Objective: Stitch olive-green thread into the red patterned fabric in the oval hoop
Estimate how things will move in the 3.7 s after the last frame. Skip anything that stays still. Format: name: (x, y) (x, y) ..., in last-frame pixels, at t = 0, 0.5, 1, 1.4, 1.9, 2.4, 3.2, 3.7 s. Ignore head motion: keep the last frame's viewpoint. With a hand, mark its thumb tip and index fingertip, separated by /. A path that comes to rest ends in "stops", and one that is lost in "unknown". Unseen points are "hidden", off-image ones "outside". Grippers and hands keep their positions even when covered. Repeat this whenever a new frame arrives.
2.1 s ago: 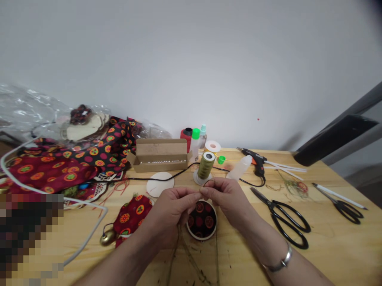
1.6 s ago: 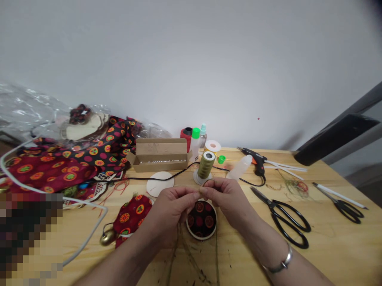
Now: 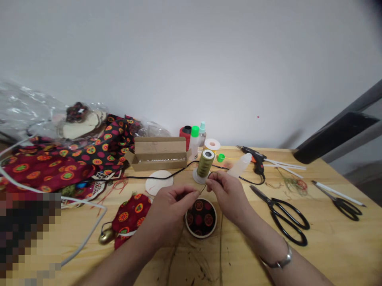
left hand: (201, 192)/(203, 197) (205, 203)/(210, 214) (189, 195)/(196, 186) (202, 196)/(200, 176) (207, 201)/(203, 180) (203, 194)/(204, 196) (201, 194)/(203, 197) (197, 188)/(197, 193)
right hand: (209, 179)/(209, 188) (205, 182)/(205, 189) (204, 183)/(207, 191) (201, 188)/(205, 197) (201, 190)/(205, 198) (201, 188)/(204, 196) (199, 190)/(204, 195) (202, 184)/(202, 195)

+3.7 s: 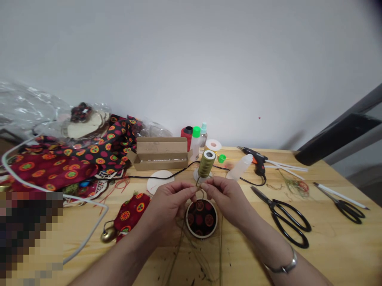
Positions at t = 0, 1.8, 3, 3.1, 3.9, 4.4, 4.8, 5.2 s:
olive-green thread strands: (199, 188) (191, 188) (194, 189) (193, 189) (192, 192) (199, 187) (199, 188) (201, 191)
left hand: (198, 188)/(198, 193) (193, 181)/(190, 182) (196, 184)/(196, 185) (196, 184)/(196, 184) (195, 185)/(191, 188) (201, 189)/(202, 193) (201, 191)/(203, 193) (202, 193)/(204, 195)
right hand: (203, 184)/(203, 195) (196, 224)/(192, 230) (197, 195)/(193, 202) (195, 197)/(192, 204) (193, 228)/(193, 244) (204, 179)/(196, 185) (199, 189)/(194, 189) (202, 188)/(203, 195)

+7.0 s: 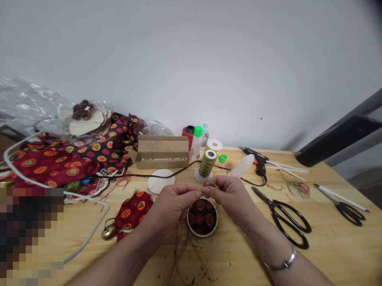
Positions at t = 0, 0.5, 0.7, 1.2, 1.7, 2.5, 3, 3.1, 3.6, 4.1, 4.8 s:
olive-green thread strands: (203, 191) (204, 188) (204, 189) (209, 193) (213, 190) (202, 188) (203, 188) (202, 188) (202, 191) (203, 192) (199, 186)
left hand: (205, 191)/(206, 194) (201, 187)/(202, 190) (201, 190)/(203, 193) (208, 207)/(216, 217) (193, 195)/(202, 193) (201, 187)/(208, 179) (204, 189)/(210, 182) (205, 190)/(209, 185) (203, 191)/(205, 196) (205, 195)/(206, 196) (198, 185)/(199, 188)
right hand: (202, 189)/(206, 192) (209, 182)/(210, 190) (210, 181)/(211, 188) (209, 177)/(212, 185) (230, 173)/(233, 182) (202, 187)/(207, 196) (202, 188)/(207, 195) (202, 187)/(207, 195) (201, 188)/(205, 193) (201, 189)/(206, 193) (202, 186)/(199, 185)

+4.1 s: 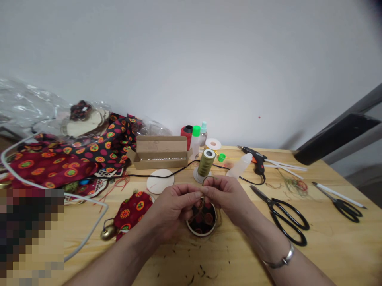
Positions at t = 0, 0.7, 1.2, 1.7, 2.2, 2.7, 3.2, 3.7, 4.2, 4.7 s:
olive-green thread strands: (202, 191) (198, 185) (191, 192) (191, 189) (195, 184) (202, 193) (201, 188) (199, 189) (201, 190) (202, 189)
left hand: (203, 194)/(205, 196) (196, 184)/(198, 187) (194, 183)/(194, 186) (190, 181)/(185, 185) (195, 185)/(193, 189) (205, 192)/(209, 200) (204, 194)/(205, 196) (200, 191)/(202, 196) (203, 191)/(204, 195) (203, 191)/(199, 195)
right hand: (199, 188)/(204, 192) (201, 185)/(198, 184) (198, 199)/(193, 201) (176, 255)/(178, 263) (201, 182)/(201, 180) (200, 183)/(204, 191) (201, 182)/(204, 192) (198, 187)/(200, 190) (202, 187)/(205, 193) (205, 185)/(207, 191)

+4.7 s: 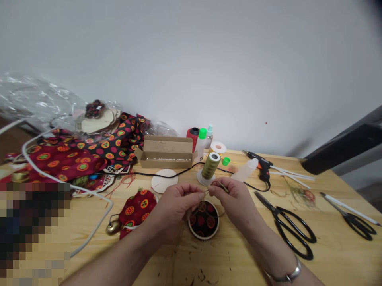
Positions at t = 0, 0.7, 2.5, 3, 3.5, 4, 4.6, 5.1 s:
olive-green thread strands: (207, 191) (209, 194) (208, 201) (207, 200) (207, 190) (206, 192) stops
left hand: (207, 194)/(203, 197) (209, 200)/(209, 202) (134, 200)/(169, 237) (185, 170)/(195, 165) (207, 192)/(214, 180) (208, 195)/(211, 187) (208, 195)/(210, 197) (208, 196)/(210, 198)
right hand: (209, 187)/(211, 194) (211, 184)/(211, 194) (229, 167)/(232, 175) (215, 180)/(217, 187) (207, 187)/(209, 195) (205, 189)/(207, 195) stops

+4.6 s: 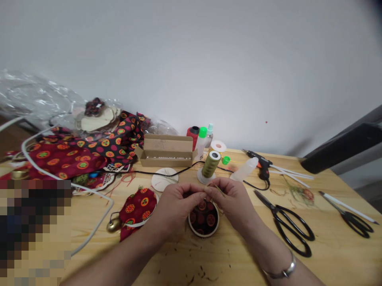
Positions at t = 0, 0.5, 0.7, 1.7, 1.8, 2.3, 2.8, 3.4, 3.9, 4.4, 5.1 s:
olive-green thread strands: (206, 191) (206, 192) (206, 192) (205, 188) (203, 186) (194, 190) (196, 191) (203, 187) (203, 190) (206, 191) (209, 192)
left hand: (208, 194)/(210, 195) (208, 194)/(211, 196) (208, 194)/(210, 196) (206, 191)/(206, 196) (203, 188)/(203, 193) (195, 182)/(193, 187) (196, 183)/(192, 187) (206, 190)/(201, 201) (206, 191)/(203, 199) (207, 193)/(209, 197) (208, 194)/(209, 199)
right hand: (204, 187)/(207, 192) (205, 188)/(208, 193) (205, 189)/(208, 194) (208, 181)/(209, 191) (209, 180)/(209, 191) (193, 223)/(195, 233) (216, 201)/(209, 224) (204, 184)/(202, 188) (204, 186)/(202, 187) (206, 185)/(210, 193) (207, 185)/(211, 193)

